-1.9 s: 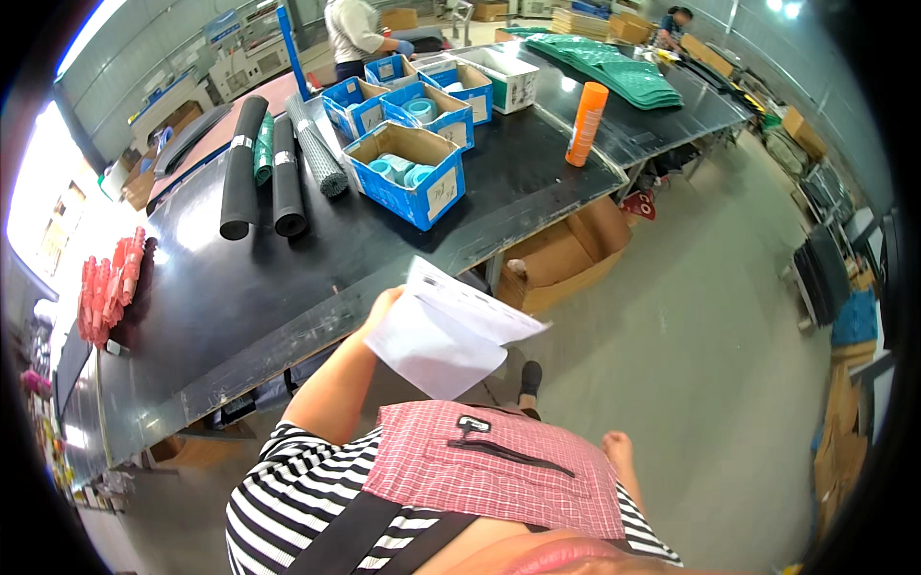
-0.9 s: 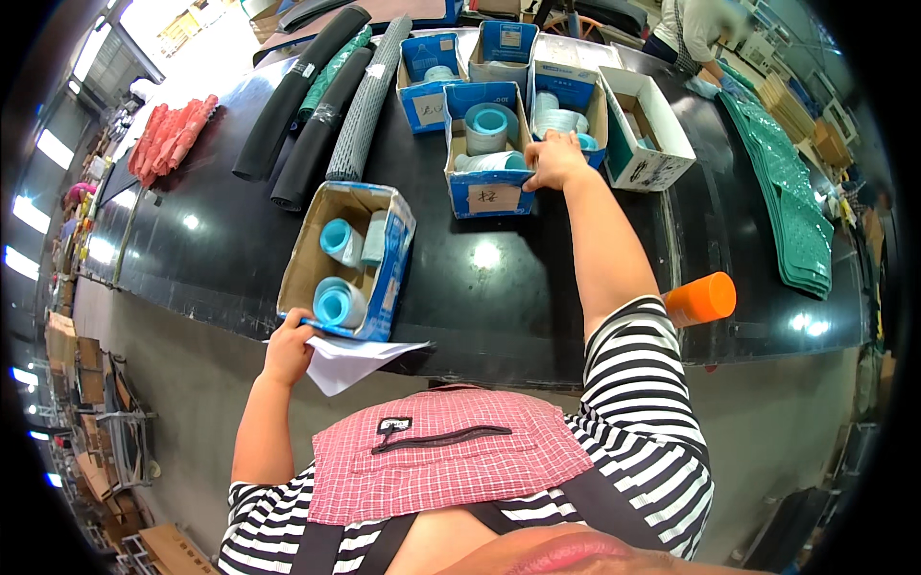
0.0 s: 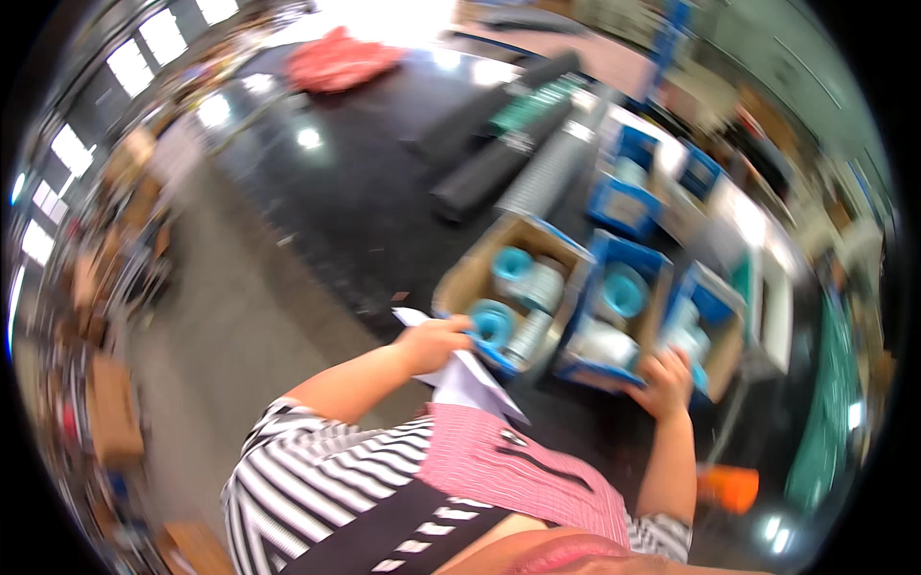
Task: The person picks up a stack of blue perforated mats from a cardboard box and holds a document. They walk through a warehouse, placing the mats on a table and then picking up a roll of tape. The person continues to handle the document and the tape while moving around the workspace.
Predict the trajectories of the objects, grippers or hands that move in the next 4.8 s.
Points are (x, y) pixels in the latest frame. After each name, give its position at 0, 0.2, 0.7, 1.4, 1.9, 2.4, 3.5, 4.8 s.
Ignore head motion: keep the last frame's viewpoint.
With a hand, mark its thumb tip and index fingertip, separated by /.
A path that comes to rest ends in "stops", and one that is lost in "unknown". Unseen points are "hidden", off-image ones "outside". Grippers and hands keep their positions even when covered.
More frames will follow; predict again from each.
blue cardboard box with brown interior holding tape rolls: (511, 295) (541, 295) stops
blue labelled box of tape rolls: (616, 313) (638, 322) (636, 330) (636, 330) (636, 330) (636, 330) (636, 330) hidden
small blue labelled box of tape rolls: (701, 331) (715, 335) (699, 358) (699, 358) (699, 358) (699, 358) (699, 358) hidden
printed white order sheets: (468, 377) (493, 374) (478, 389) (302, 386) (237, 377) (210, 318) (210, 213) (195, 171)
left hand: (455, 346)/(471, 349) (486, 343)/(496, 345) (437, 366)/(446, 362) (281, 392)/(280, 381) (222, 386)/(222, 379) (197, 335)/(197, 327) (197, 225)/(201, 219) (187, 180)/(188, 175)
right hand: (629, 387)/(651, 376) (659, 381)/(679, 356) (583, 413)/(599, 388) (482, 408)/(490, 388) (449, 391)/(468, 373) (301, 319)/(304, 303) (377, 302)/(385, 318) (206, 165)/(209, 160)

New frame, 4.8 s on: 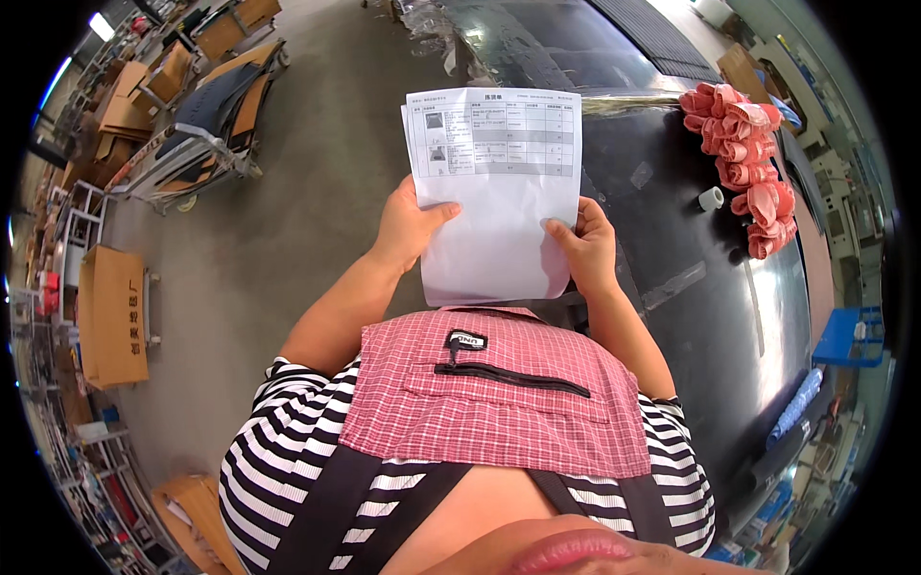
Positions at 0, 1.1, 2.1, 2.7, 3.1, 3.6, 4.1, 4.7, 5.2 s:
printed white order sheets: (494, 194) (522, 58) (560, 77) (572, 58) (576, 62) (630, 125) (634, 165) (632, 162) (625, 159)
small white tape roll: (711, 198) (711, 198) (711, 198) (711, 198) (711, 198) (711, 198) (717, 205) (634, 161) (636, 162)
left hand: (457, 205)/(452, 175) (477, 85)/(460, 53) unknown
right hand: (550, 222)/(557, 202) (566, 105)/(570, 97) (599, 117)/(605, 111) (597, 116)/(605, 109) (597, 120)/(604, 114) (630, 170)/(632, 171) (702, 206)/(719, 207) (618, 168)/(627, 163) (600, 190)/(616, 185)

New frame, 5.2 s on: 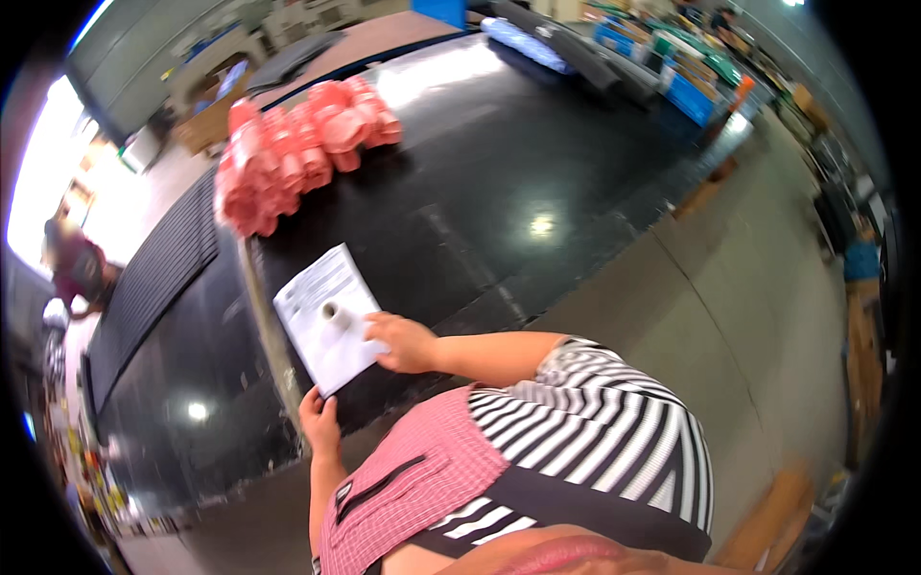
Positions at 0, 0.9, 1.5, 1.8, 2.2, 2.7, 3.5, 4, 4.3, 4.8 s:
printed white order sheets: (332, 319) (332, 319) (332, 319) (332, 319) (332, 319) (331, 317) (204, 491) (189, 571) outside outside
small white tape roll: (335, 315) (335, 315) (335, 315) (335, 315) (341, 311) (350, 301) (324, 267) (275, 317) (275, 317) hidden
left hand: (332, 402)/(320, 389) (384, 498)/(371, 485) (333, 558)/(329, 551) (284, 530)/(282, 519) (282, 403)/(290, 390) (321, 335)/(322, 333) (226, 524)/(218, 518) outside outside outside
right hand: (379, 359)/(369, 342) (389, 441)/(378, 436) (303, 437)/(298, 432) (351, 340)/(364, 310) (344, 319)/(349, 291) (348, 313)/(361, 291) (324, 269)/(340, 239) (189, 449)/(175, 423) (164, 468)/(155, 453) (177, 570)/(169, 567)

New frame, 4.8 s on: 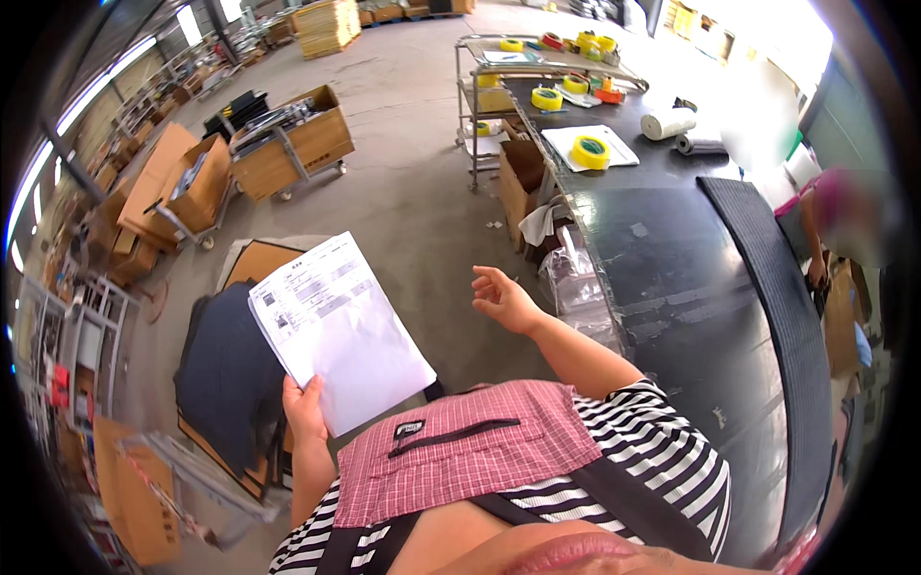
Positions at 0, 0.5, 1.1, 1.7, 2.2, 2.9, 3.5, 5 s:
printed white order sheets: (340, 331) (399, 137) (355, 92) (408, 41) (395, 30) (460, 14) (508, 20) (561, 43)
single printed white sheet: hidden hidden hidden hidden hidden (484, 10) hidden (563, 85)
left hand: (320, 376)/(311, 361) (362, 162)/(360, 155) (338, 105)/(335, 105) (389, 48)/(389, 46) (384, 36)/(382, 35) (457, 14)/(464, 16) (505, 28)/(510, 28) (553, 44)/(558, 47)
right hand: (481, 306)/(482, 272) (517, 261)/(527, 257) (428, 117)/(431, 115) (451, 96)/(456, 99) (434, 38)/(436, 40) (493, 19)/(483, 23) (502, 24)/(510, 27) (571, 81)/(576, 84)

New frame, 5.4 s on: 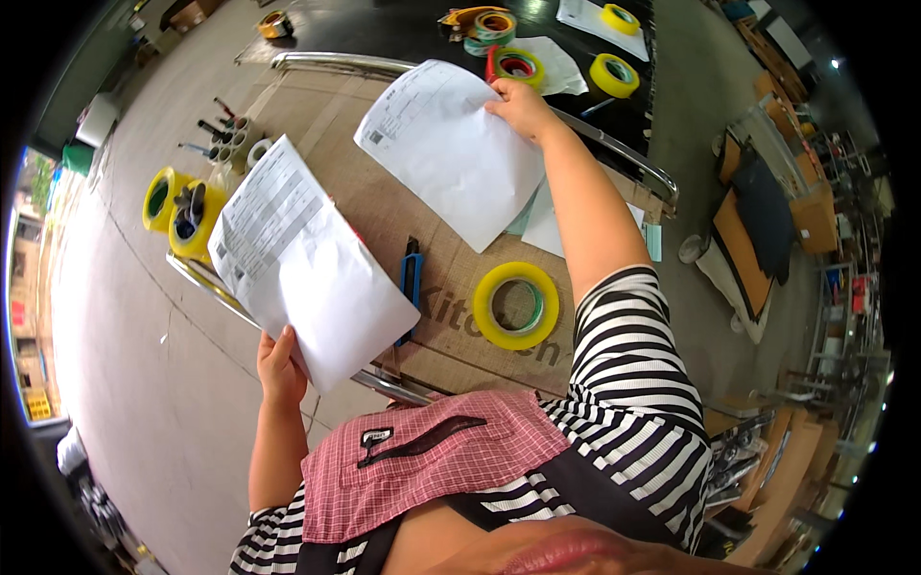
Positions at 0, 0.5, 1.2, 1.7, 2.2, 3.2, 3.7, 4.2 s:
printed white order sheets: (309, 263) (290, 244) (493, 298) (677, 254) (696, 162) (569, 51) (615, 61) (658, 56)
single printed white sheet: (449, 151) (729, 240) (723, 314) (740, 270) (741, 192) (646, 63) (622, 70) (616, 75)
left hand: (288, 326)/(288, 305) (290, 317)/(285, 301) (469, 361)/(471, 327) (646, 273)/(642, 264) (673, 142)/(666, 140) (587, 77)/(560, 66) (619, 86)/(613, 80) (638, 66)/(633, 69)
right hand: (491, 107)/(490, 98) (723, 262)/(717, 248) (728, 319)/(723, 310) (747, 262)/(745, 257) (752, 199)/(750, 195) (629, 45)/(622, 43) (602, 52)/(593, 47) (658, 29)/(647, 26)

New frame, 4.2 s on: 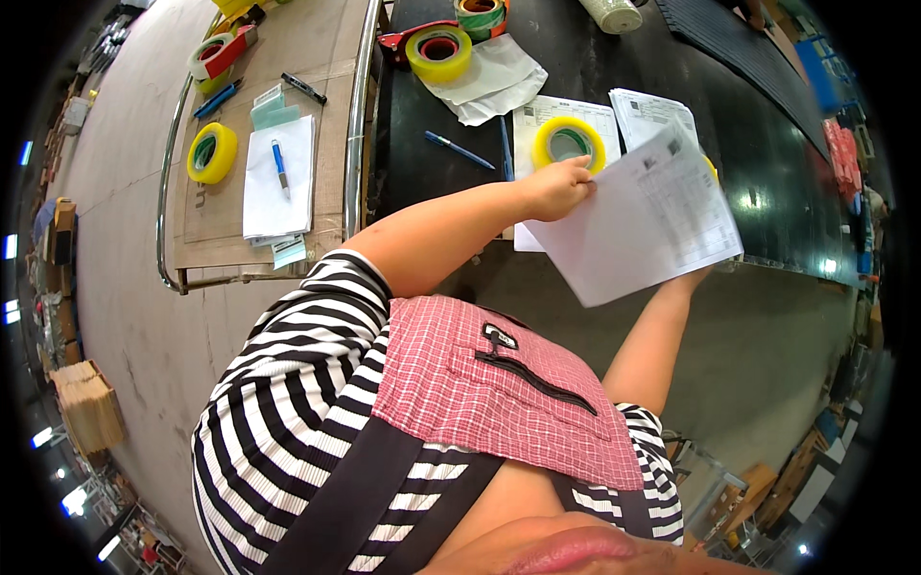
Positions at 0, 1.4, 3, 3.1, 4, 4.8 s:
printed white order sheets: (640, 218) (110, 299) (81, 225) (84, 215) (117, 130) (147, 126)
slim blue pen: (459, 149) (361, 144) (141, 77) (158, 47) (144, 14) (144, 14)
slim blue pen: (505, 148) (407, 183) (200, 55) (221, 25) outside hidden
left hand: (587, 182)/(587, 187) (122, 344)/(121, 324) (88, 215)/(88, 205) (90, 197)/(91, 187) (116, 118)/(124, 112) (143, 130)/(149, 131)
right hand: (701, 215)/(699, 201) (410, 161)/(419, 159) (203, 54)/(209, 51) (224, 25)/(231, 23) outside outside

